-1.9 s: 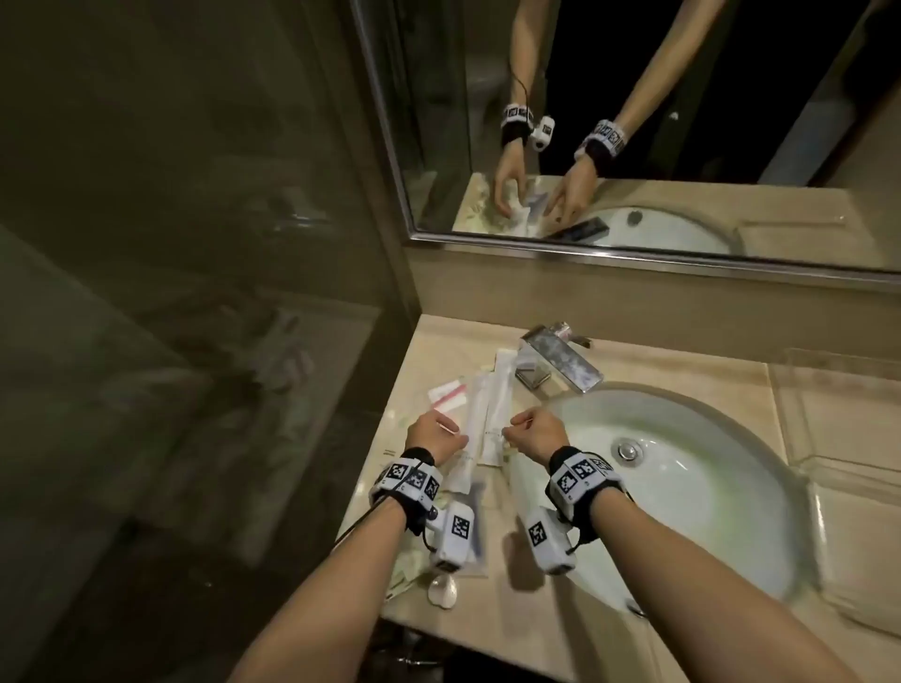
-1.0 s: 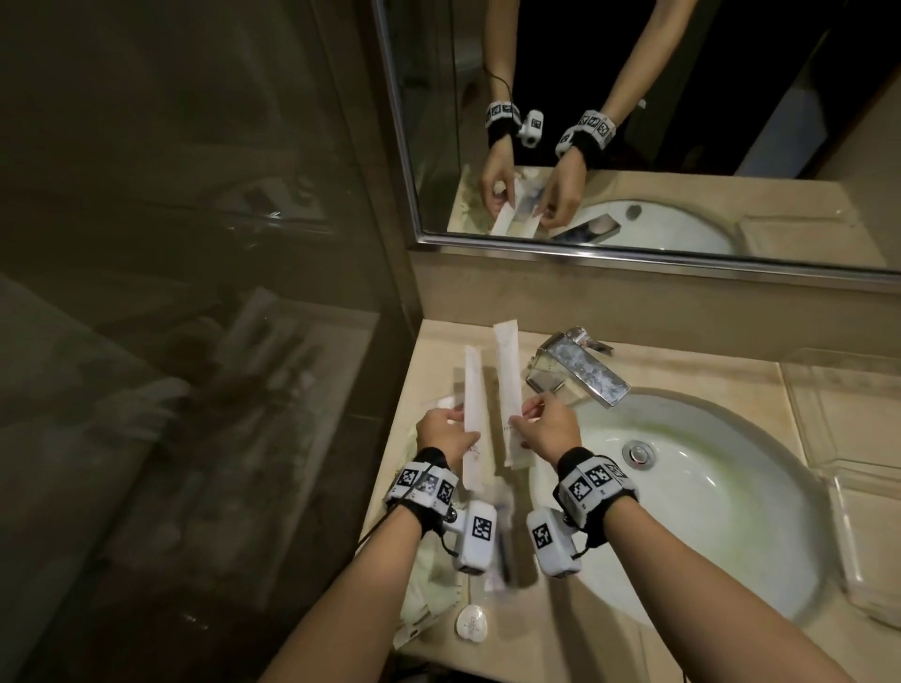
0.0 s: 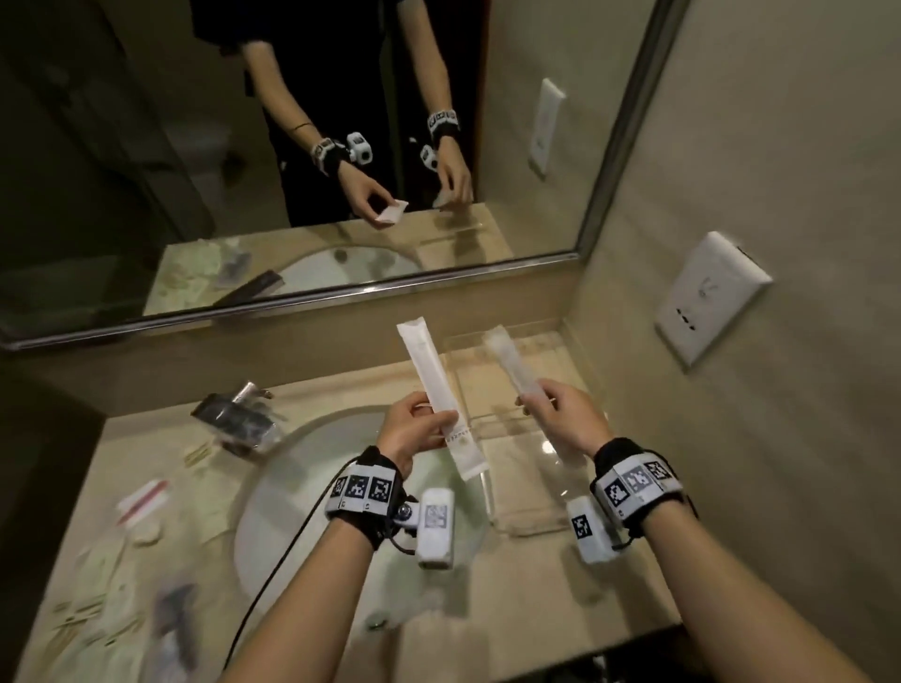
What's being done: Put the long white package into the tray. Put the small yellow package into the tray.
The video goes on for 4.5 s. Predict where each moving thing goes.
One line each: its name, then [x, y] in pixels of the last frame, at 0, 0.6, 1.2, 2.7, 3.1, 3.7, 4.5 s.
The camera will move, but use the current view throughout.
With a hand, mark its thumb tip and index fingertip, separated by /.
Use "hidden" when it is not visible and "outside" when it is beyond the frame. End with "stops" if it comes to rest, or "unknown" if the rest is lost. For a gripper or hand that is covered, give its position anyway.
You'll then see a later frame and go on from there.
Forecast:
long white package: [527, 386] [545, 497] [555, 500] hidden hidden hidden hidden
long white package: [441, 399] [468, 442] [535, 451] [589, 506] stops
small yellow package: [120, 599] [120, 599] [120, 599] [120, 599] [120, 599] [120, 599] [107, 613]
small yellow package: [92, 655] [92, 655] [92, 655] [92, 655] [92, 655] [92, 655] [74, 676]
left hand: [454, 418]/[445, 403] [459, 436]/[452, 432] [510, 448]/[494, 450] [410, 472]/[411, 468] [205, 567]/[206, 563] outside outside
right hand: [524, 394]/[521, 402] [563, 484]/[548, 479] [549, 459]/[544, 449] [455, 436]/[454, 432] [259, 511]/[263, 503] [91, 638]/[101, 600] [96, 635]/[125, 560]

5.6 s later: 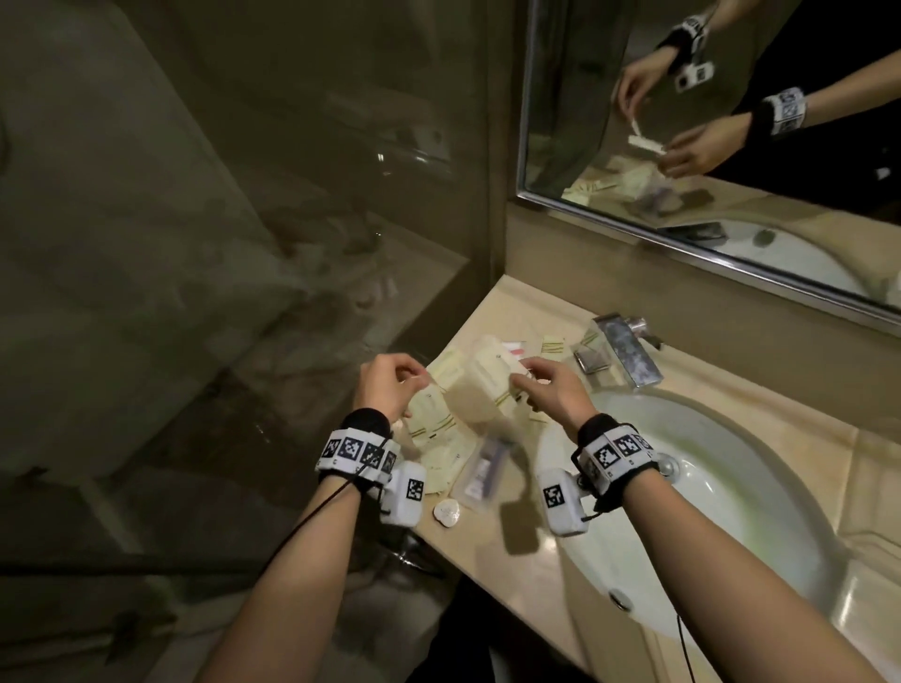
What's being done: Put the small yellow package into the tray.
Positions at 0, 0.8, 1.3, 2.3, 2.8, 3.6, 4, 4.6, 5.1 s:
small yellow package: [497, 375] outside outside outside hidden hidden hidden hidden hidden
small yellow package: [428, 408] [773, 484] [847, 561] [887, 585] outside outside [892, 634] stops
left hand: [427, 382]/[429, 380] [788, 501]/[777, 453] [871, 586]/[852, 556] [890, 597]/[865, 573] [889, 615]/[896, 603] [876, 639]/[888, 624] [848, 573]/[848, 574] [530, 429]/[532, 430] [446, 424]/[409, 406]
right hand: [513, 376]/[511, 370] outside outside outside outside outside outside [596, 435]/[597, 435] [532, 399]/[555, 392]

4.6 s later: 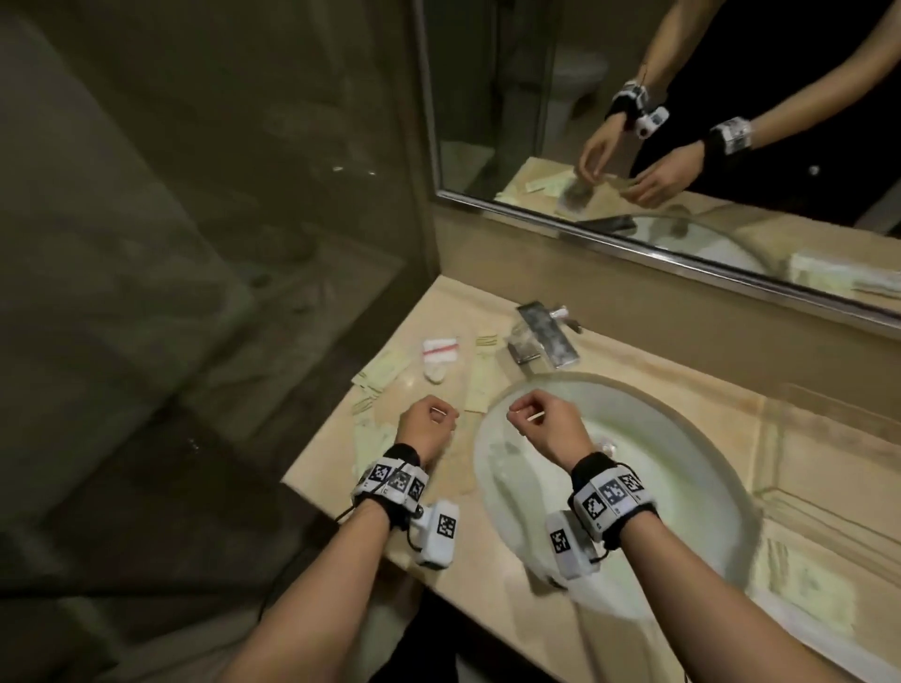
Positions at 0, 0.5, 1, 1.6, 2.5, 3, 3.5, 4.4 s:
long yellow package: [481, 372] [481, 372] [474, 363] [523, 320] [887, 539] [896, 572] [865, 578] outside
long yellow package: [366, 430] [366, 430] [361, 414] [438, 373] [731, 528] [752, 526] [728, 528] [823, 540]
left hand: [453, 415]/[455, 417] [378, 421]/[342, 407] [371, 418]/[355, 414] [441, 341]/[423, 334] [749, 491]/[745, 482] [815, 559]/[796, 542] [758, 503]/[768, 524] [823, 511]/[811, 502]
right hand: [513, 415]/[515, 415] [461, 390]/[484, 381] [465, 386]/[478, 390] [522, 355]/[533, 352] [873, 587]/[892, 569] outside outside [863, 568]/[854, 558]

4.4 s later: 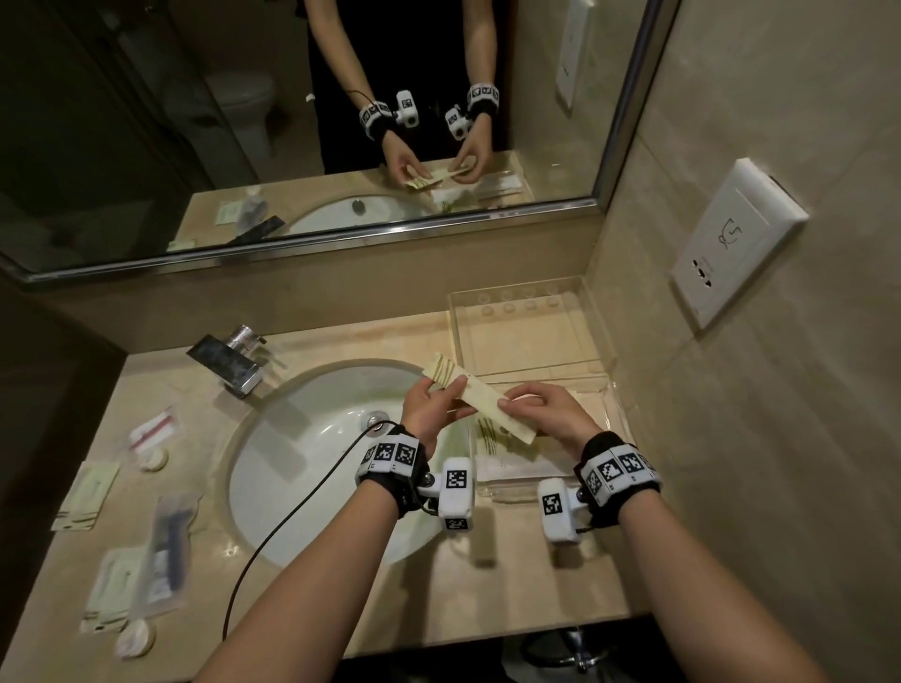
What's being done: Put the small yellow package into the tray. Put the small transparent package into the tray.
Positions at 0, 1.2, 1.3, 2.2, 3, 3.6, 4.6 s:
long yellow package: [481, 399] [527, 403] [528, 404] [512, 405] stops
translucent package with dark item: [166, 553] [166, 553] [166, 553] [166, 553] [166, 553] [165, 525] [156, 444]
left hand: [464, 380]/[463, 377] [482, 432]/[491, 424] [483, 430]/[491, 419] [413, 411]/[425, 412] [95, 576]/[90, 569] [112, 535]/[107, 519] [127, 436]/[120, 435]
right hand: [496, 404]/[501, 399] [570, 399]/[582, 396] [568, 401]/[580, 399] [488, 386]/[491, 382] [143, 517]/[159, 496] [146, 526]/[176, 484] [158, 415]/[184, 407]

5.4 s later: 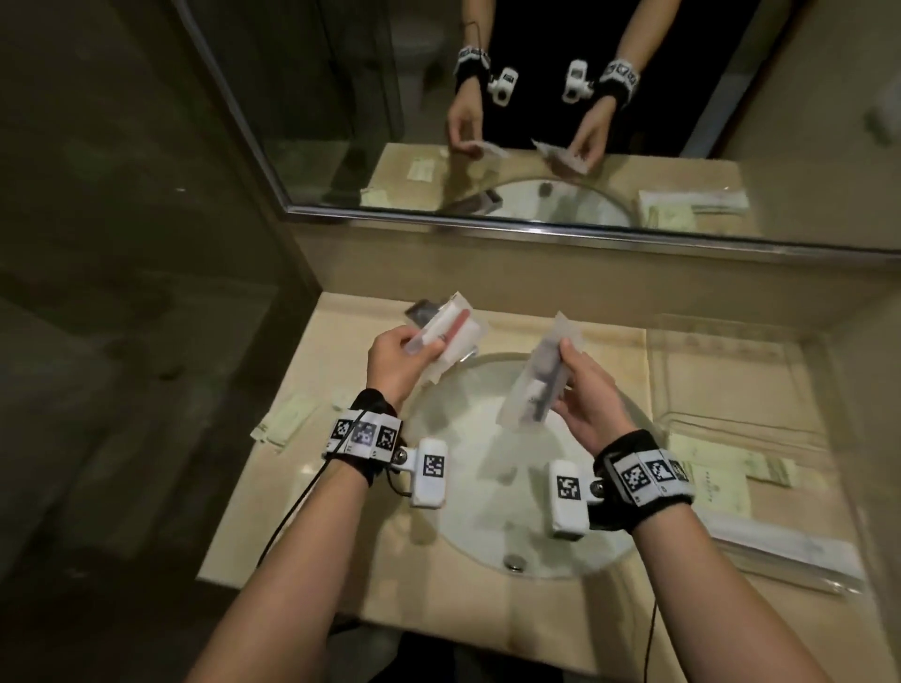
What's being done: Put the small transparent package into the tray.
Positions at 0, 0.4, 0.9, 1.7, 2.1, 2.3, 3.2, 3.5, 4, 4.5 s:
translucent package with dark item: [541, 373] [789, 467] [788, 496] [806, 510] [797, 511] [793, 511] [767, 506] stops
small transparent package with red stripe: [449, 334] [648, 395] [703, 440] [826, 480] [824, 510] [820, 511] [797, 514] [790, 513] [795, 515] [802, 514]
left hand: [442, 342]/[434, 343] [656, 404]/[635, 397] [720, 455]/[698, 445] [797, 477]/[785, 460] [784, 528]/[790, 502] [788, 508]/[791, 482] [803, 512]/[804, 482] [801, 519]/[803, 493] [799, 518]/[796, 508] [795, 500]/[797, 498]
right hand: [564, 341]/[544, 347] [786, 422]/[778, 419] [780, 508]/[770, 478] [880, 476]/[878, 473] [884, 524]/[889, 502] [875, 525]/[884, 503] [862, 519]/[856, 501] [824, 517]/[856, 490] [830, 539]/[842, 518] [847, 521]/[851, 507]

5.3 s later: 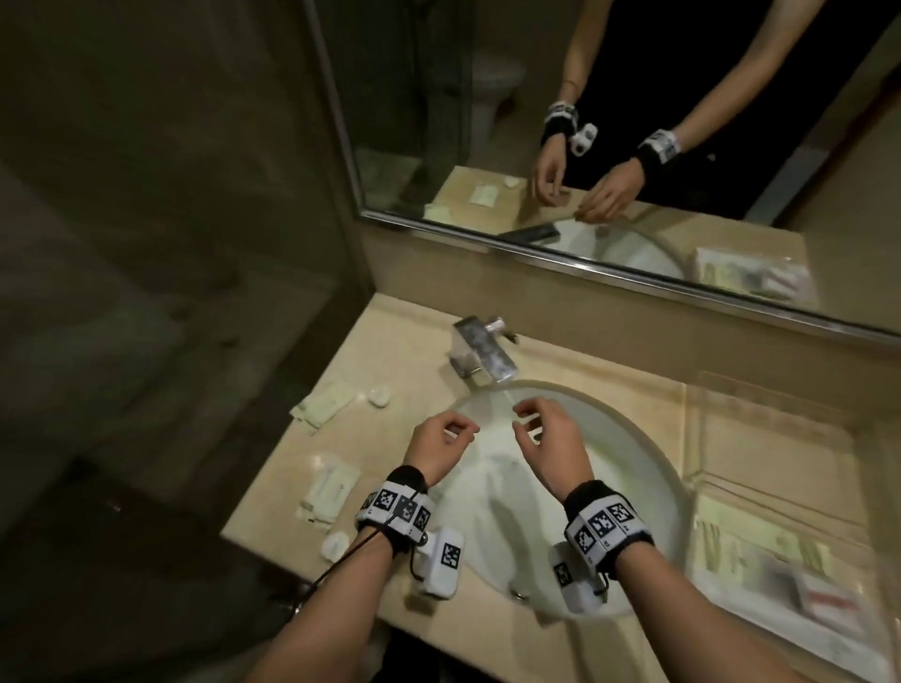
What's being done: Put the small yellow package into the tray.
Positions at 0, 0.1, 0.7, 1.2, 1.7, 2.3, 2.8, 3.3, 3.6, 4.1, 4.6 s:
small pale yellow sachet: [328, 491] [328, 491] [323, 490] [287, 473] [273, 466] [443, 414] [654, 481] [679, 503] [675, 502] [655, 493] [670, 497]
small yellow striped package: [322, 403] [322, 403] [322, 403] [320, 413] [335, 436] [504, 402] [736, 496] [754, 534] [724, 525] stops
left hand: [468, 431]/[478, 432] [421, 429]/[428, 428] [334, 494]/[303, 465] [287, 467]/[276, 463] [272, 456]/[269, 455] [436, 410]/[441, 411] [667, 480]/[661, 470] [696, 498]/[692, 490] [687, 493]/[691, 492] [667, 485]/[666, 483] [679, 493]/[671, 480]
right hand: [516, 425]/[515, 412] [466, 417]/[465, 406] [340, 424]/[338, 415] [321, 427]/[306, 396] [326, 434]/[326, 424] [509, 406]/[518, 396] [783, 503]/[784, 489] [804, 547]/[816, 549] [783, 545]/[792, 542] [762, 535]/[792, 520] [739, 538]/[761, 528]

